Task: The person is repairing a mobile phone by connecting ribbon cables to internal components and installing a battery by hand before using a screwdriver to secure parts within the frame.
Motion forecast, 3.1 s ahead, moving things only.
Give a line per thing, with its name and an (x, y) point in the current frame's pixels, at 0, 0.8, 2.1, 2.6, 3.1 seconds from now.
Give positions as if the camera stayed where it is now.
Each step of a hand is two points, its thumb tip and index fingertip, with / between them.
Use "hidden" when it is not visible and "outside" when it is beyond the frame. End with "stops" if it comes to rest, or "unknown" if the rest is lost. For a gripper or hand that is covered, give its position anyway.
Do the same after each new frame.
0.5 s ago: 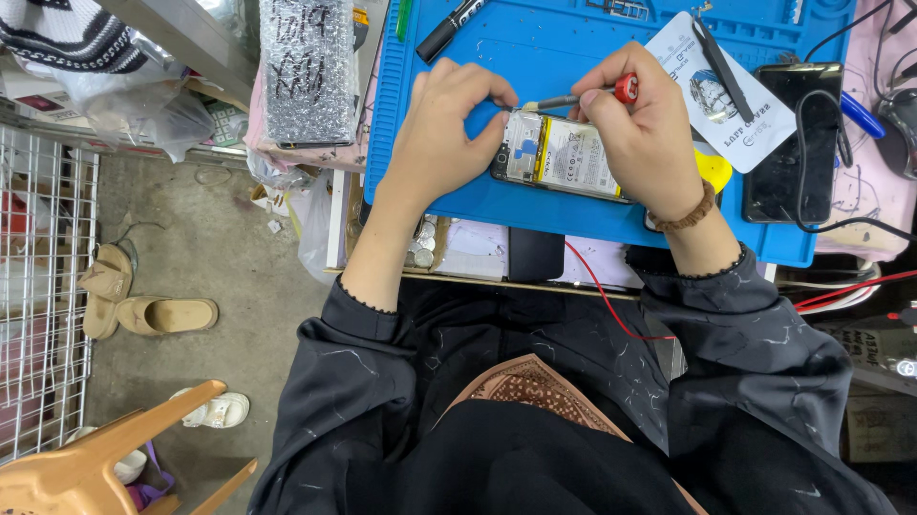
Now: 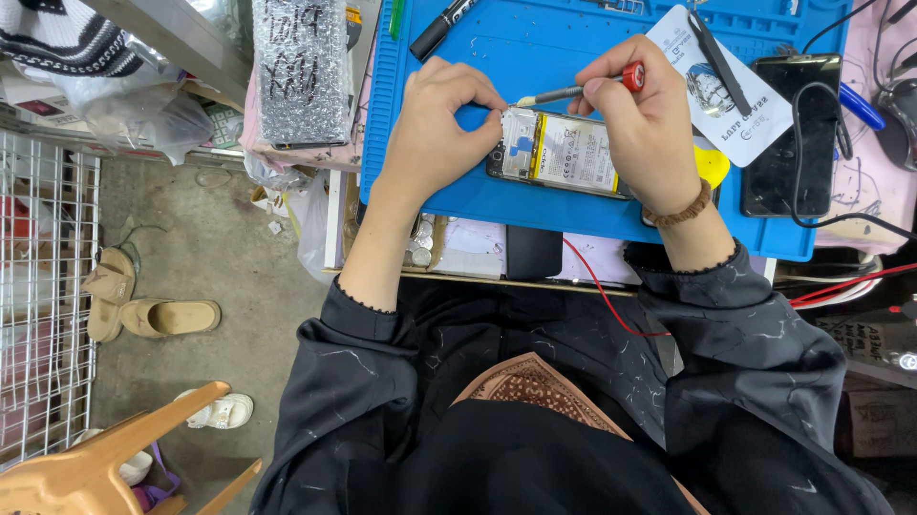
red-capped precision screwdriver: (579, 90) (568, 89) (533, 64) (537, 43) (524, 62)
left hand: (496, 117)/(497, 113) (494, 116)/(497, 111) (452, 71)/(456, 37) (466, 75)/(469, 64) (474, 63)/(474, 48)
right hand: (596, 86)/(592, 82) (579, 89)/(575, 83) (515, 51)/(548, 11) (545, 60)/(563, 1) (522, 62)/(543, 25)

